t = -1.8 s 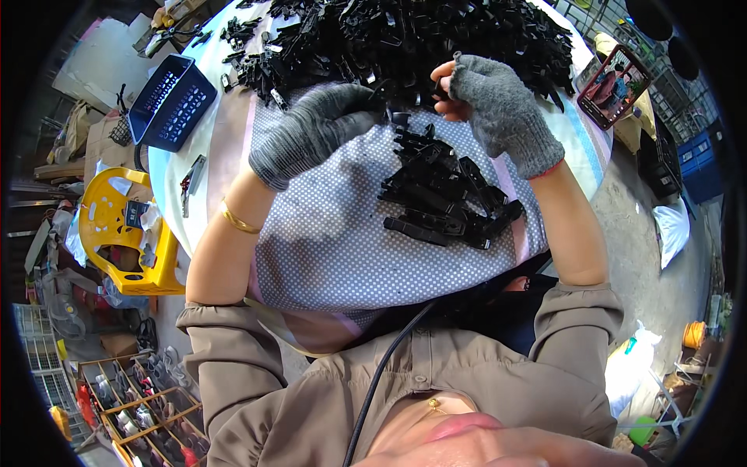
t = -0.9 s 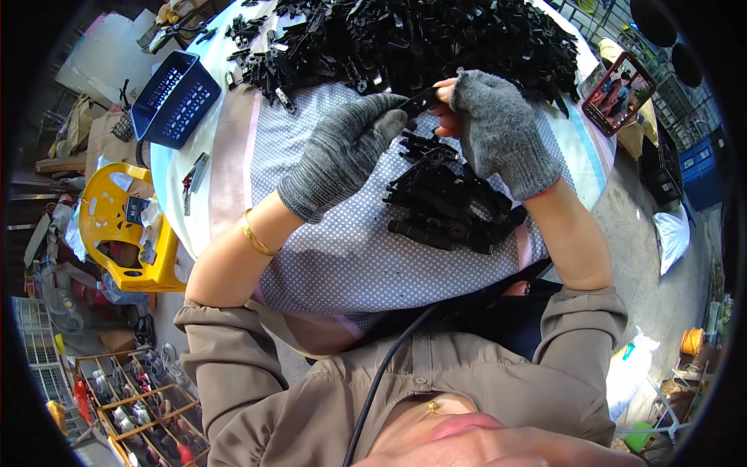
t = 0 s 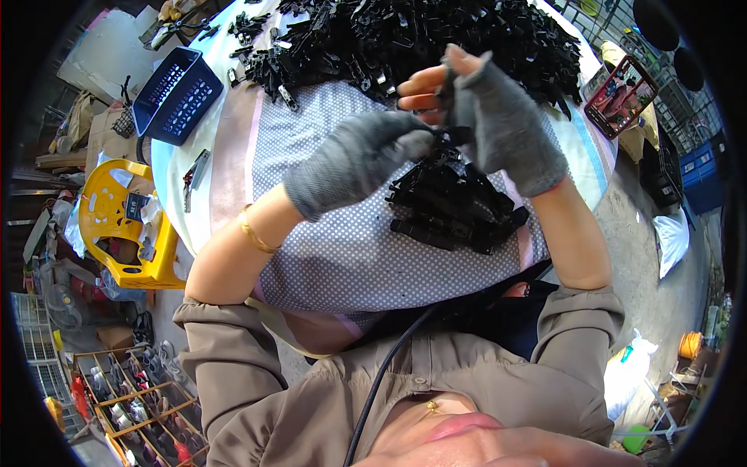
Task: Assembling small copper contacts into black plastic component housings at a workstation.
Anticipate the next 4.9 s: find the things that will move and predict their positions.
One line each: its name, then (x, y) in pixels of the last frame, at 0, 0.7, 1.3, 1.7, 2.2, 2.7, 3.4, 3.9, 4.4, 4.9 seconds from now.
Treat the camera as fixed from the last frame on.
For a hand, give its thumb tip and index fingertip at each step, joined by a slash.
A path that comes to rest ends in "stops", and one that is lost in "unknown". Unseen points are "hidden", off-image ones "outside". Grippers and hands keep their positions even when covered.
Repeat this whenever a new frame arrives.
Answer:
black plastic housing: hidden hidden hidden (381, 83) (417, 116) (415, 124) (438, 126) hidden hidden hidden
black plastic housing: hidden hidden hidden hidden hidden hidden hidden hidden (371, 77) (418, 109)
left hand: (426, 146)/(430, 133) (432, 138)/(432, 133) (279, 100)/(290, 90) (358, 85)/(380, 88) (402, 132)/(411, 128) (408, 132)/(407, 131) (443, 148)/(443, 133) (370, 94)/(383, 77) (370, 94)/(372, 77) (412, 129)/(413, 116)
right hand: (436, 79)/(407, 97) (485, 45)/(435, 73) (439, 117)/(442, 115) (448, 85)/(434, 84) (434, 101)/(425, 102) (429, 107)/(422, 109) (435, 72)/(393, 103) (471, 111)/(485, 108) (465, 119)/(455, 98) (463, 103)/(454, 88)

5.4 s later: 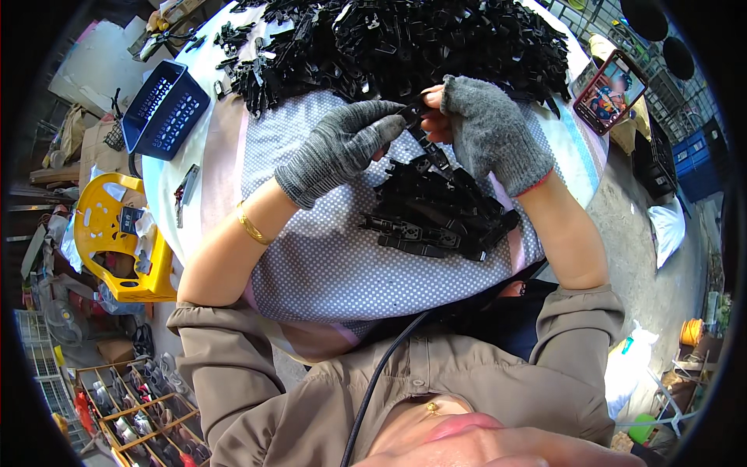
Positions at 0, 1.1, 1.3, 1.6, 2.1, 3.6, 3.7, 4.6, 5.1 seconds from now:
black plastic housing: (413, 110) (412, 104) (414, 110) (413, 112) (427, 128) hidden hidden hidden hidden
black plastic housing: hidden hidden hidden hidden hidden hidden hidden (410, 108) (433, 128)
left hand: (403, 128)/(405, 122) (397, 114)/(401, 108) (396, 117)/(397, 112) (399, 119)/(398, 113) (431, 151)/(429, 135) (337, 102)/(350, 79) (337, 106)/(348, 84) (397, 117)/(396, 113) (423, 141)/(426, 137)
right hand: (435, 92)/(424, 101) (437, 95)/(425, 97) (434, 106)/(425, 104) (430, 108)/(424, 107) (402, 119)/(385, 83) (434, 140)/(426, 129) (432, 143)/(425, 132) (431, 94)/(420, 92) (439, 81)/(414, 101)

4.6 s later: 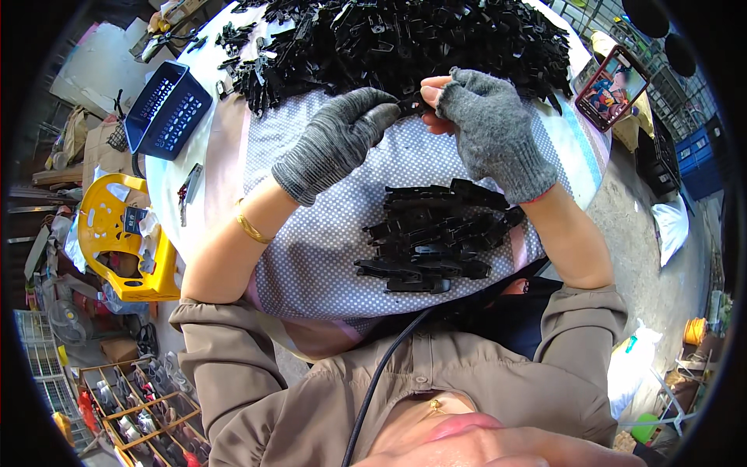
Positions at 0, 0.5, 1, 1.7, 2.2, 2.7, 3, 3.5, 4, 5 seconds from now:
black plastic housing: (411, 105) (433, 125) (437, 179) (443, 179) (443, 179) hidden hidden hidden hidden hidden
black plastic housing: hidden hidden hidden hidden hidden (379, 75) (409, 103) (415, 112) (452, 175) hidden
left hand: (398, 114)/(397, 110) (423, 138)/(427, 134) (427, 158)/(428, 148) (348, 120)/(346, 107) (368, 105)/(373, 73) (372, 85)/(371, 71) (394, 111)/(396, 107) (404, 125)/(402, 118) (447, 180)/(444, 164) (393, 105)/(397, 98)
right hand: (431, 91)/(419, 89) (438, 78)/(414, 98) (439, 80)/(431, 94) (423, 123)/(430, 106) (429, 101)/(435, 92) (422, 95)/(430, 108) (426, 84)/(430, 106) (427, 89)/(419, 107) (453, 61)/(423, 87) (438, 77)/(429, 83)

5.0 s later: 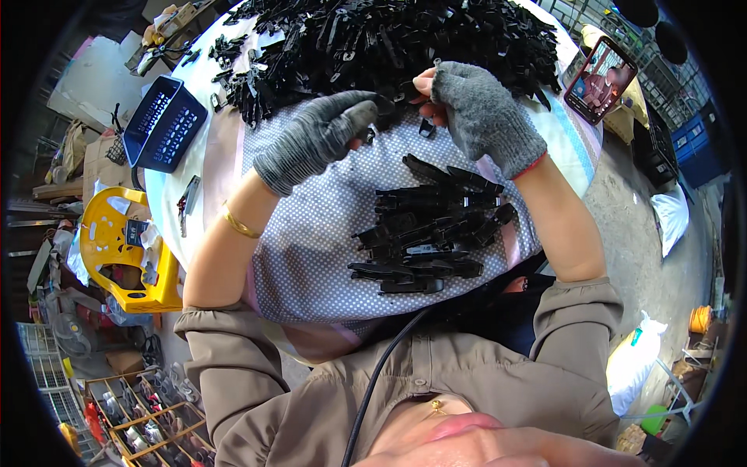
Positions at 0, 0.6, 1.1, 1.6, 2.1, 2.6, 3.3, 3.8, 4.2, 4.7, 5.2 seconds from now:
black plastic housing: (391, 100) (396, 107) (418, 138) hidden hidden hidden hidden hidden hidden hidden hidden
black plastic housing: hidden hidden hidden hidden hidden hidden (364, 134) (396, 132) (408, 128) (439, 176) hidden
left hand: (378, 112)/(384, 105) (380, 118)/(380, 114) (431, 166)/(433, 148) (342, 37)/(331, 36) (346, 57)/(334, 47) (323, 115)/(351, 87) (371, 153)/(352, 142) (380, 146)/(384, 146) (385, 137)/(384, 143) (428, 173)/(424, 161) (408, 153)/(413, 133)
right hand: (422, 82)/(414, 88) (415, 103)/(411, 102) (409, 80)/(373, 117) (431, 127)/(427, 111) (431, 128)/(422, 109) (420, 122)/(422, 118) (419, 109)/(415, 117) (414, 112)/(416, 133) (413, 116)/(405, 117) (448, 74)/(458, 63) (493, 90)/(503, 82)

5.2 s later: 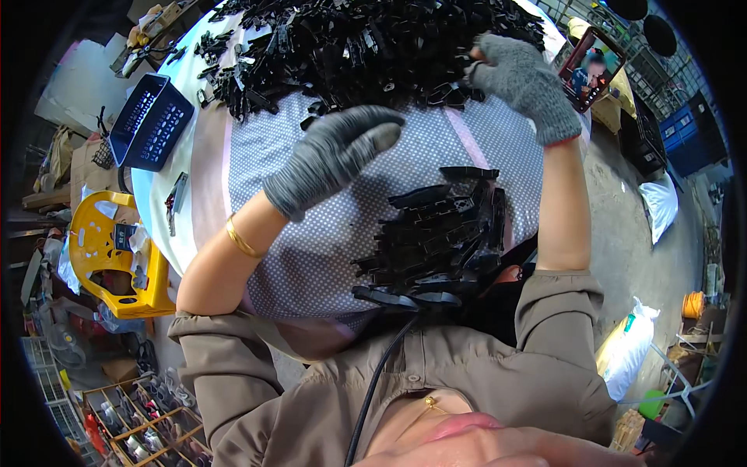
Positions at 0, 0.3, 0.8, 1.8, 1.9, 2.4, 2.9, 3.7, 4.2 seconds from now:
black plastic housing: hidden (387, 120) (391, 121) (390, 108) (389, 112) (414, 127) hidden hidden hidden
black plastic housing: hidden hidden hidden hidden hidden hidden hidden (364, 86) (381, 104)
left hand: (400, 140)/(403, 121) (382, 142)/(385, 110) (382, 138)/(392, 125) (372, 116)/(376, 114) (372, 119)/(375, 118) (419, 153)/(421, 146) (334, 78)/(328, 67) (344, 86)/(349, 66) (363, 112)/(375, 108)
right hand: (481, 79)/(491, 71) (393, 123)/(397, 119) (442, 97)/(445, 88) (410, 92)/(404, 92) (404, 98)/(398, 97) (409, 57)/(366, 105) (424, 109)/(430, 104) (400, 86)/(391, 87) (408, 87)/(397, 86)

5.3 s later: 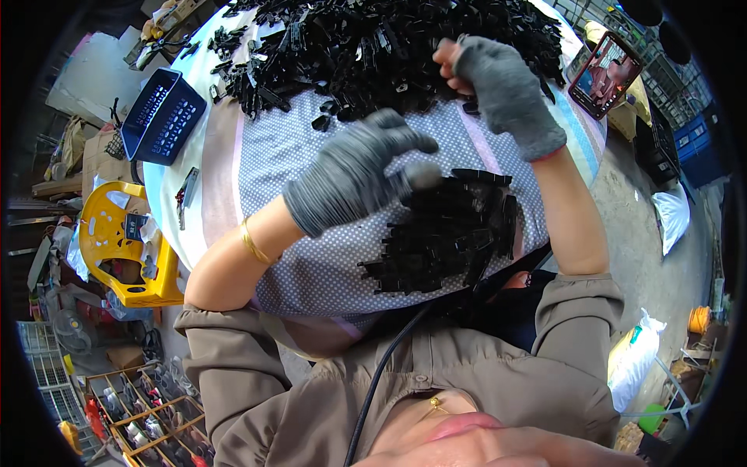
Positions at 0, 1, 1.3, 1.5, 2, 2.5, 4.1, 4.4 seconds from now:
black plastic housing: hidden hidden (385, 144) (397, 104) (394, 102) (423, 133) (426, 171) (426, 171)
black plastic housing: hidden hidden hidden hidden hidden hidden (379, 84) (396, 91)
left hand: (423, 162)/(426, 146) (393, 164)/(393, 147) (374, 164)/(366, 146) (373, 118)/(385, 116) (378, 120)/(385, 110) (430, 153)/(429, 152) (356, 97)/(359, 82) (375, 106)/(385, 96)
right hand: (464, 34)/(440, 56) (426, 96)/(419, 91) (418, 89)/(416, 98) (424, 81)/(411, 89) (420, 83)/(412, 94) (418, 68)/(372, 108) (427, 77)/(415, 79) (424, 75)/(414, 80)

